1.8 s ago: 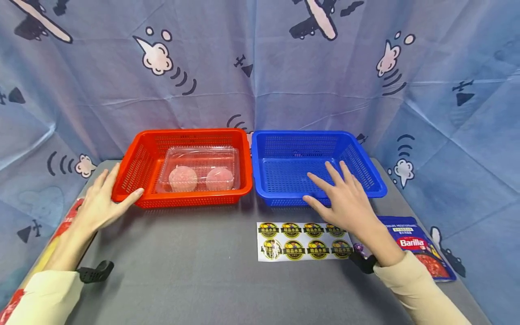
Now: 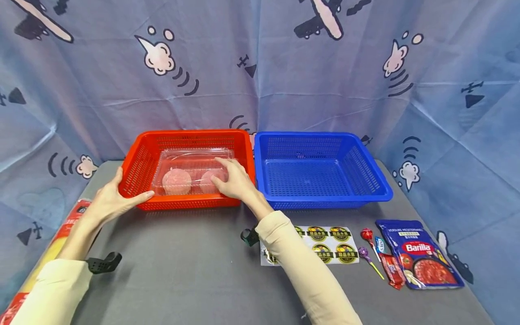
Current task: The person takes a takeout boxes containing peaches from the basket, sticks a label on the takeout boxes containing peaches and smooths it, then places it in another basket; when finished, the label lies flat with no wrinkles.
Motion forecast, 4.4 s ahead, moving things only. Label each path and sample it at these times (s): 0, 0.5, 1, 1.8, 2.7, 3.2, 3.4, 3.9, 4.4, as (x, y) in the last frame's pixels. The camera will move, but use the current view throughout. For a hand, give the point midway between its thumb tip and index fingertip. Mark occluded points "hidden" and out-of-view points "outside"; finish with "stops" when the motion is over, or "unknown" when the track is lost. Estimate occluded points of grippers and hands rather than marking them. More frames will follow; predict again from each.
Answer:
clear plastic box of peaches: (193, 173) (193, 174) (188, 172) (187, 167) (192, 163) (192, 203) (195, 219) (200, 246) (205, 243)
right hand: (223, 168) (232, 166) (227, 174) (224, 161) (246, 160) (257, 199) (260, 213) (256, 236) (256, 239)

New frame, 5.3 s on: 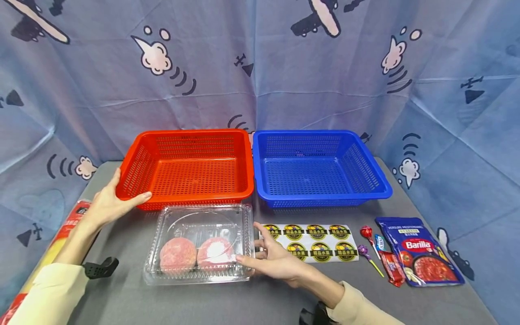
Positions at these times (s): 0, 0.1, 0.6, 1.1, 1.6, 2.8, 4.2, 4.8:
left hand: (142, 179) (143, 179) (144, 184) (182, 221) (193, 237) stops
right hand: (255, 237) (257, 235) (275, 221) (276, 240) (276, 253) (278, 256) (278, 249) (279, 251)

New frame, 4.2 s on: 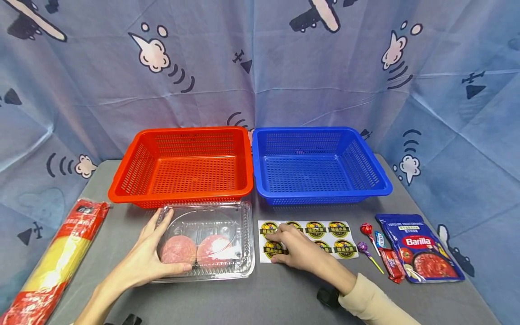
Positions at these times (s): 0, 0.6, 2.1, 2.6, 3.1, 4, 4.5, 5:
round yellow and black sticker: (275, 249) (275, 249) (274, 242) (262, 228) (216, 230) (207, 231) stops
right hand: (277, 247) (279, 249) (282, 241) (271, 232) (226, 230) (218, 235) (211, 232) (206, 237)

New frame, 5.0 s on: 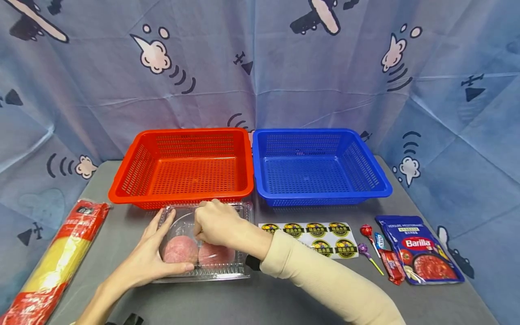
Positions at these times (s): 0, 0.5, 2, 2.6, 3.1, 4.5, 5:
right hand: (207, 238) (208, 238) (223, 232) (227, 234) (232, 238) (253, 218) (339, 176)

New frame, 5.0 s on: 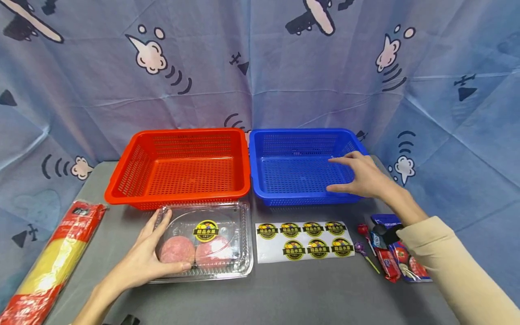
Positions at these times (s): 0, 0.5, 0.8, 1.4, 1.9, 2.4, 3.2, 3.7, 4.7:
clear plastic box of peaches: (199, 242) (199, 242) (200, 242) (206, 251) (228, 237) (252, 170) (295, 156) (303, 166) (302, 169)
round yellow and black sticker: (206, 231) (206, 231) (207, 231) (213, 240) (234, 224) (258, 156) (306, 147) (314, 161) (308, 161)
left hand: (190, 235) (184, 226) (173, 229) (176, 242) (189, 226) (218, 164) (277, 146) (282, 154) (288, 161)
right hand: (335, 175) (373, 177) stops

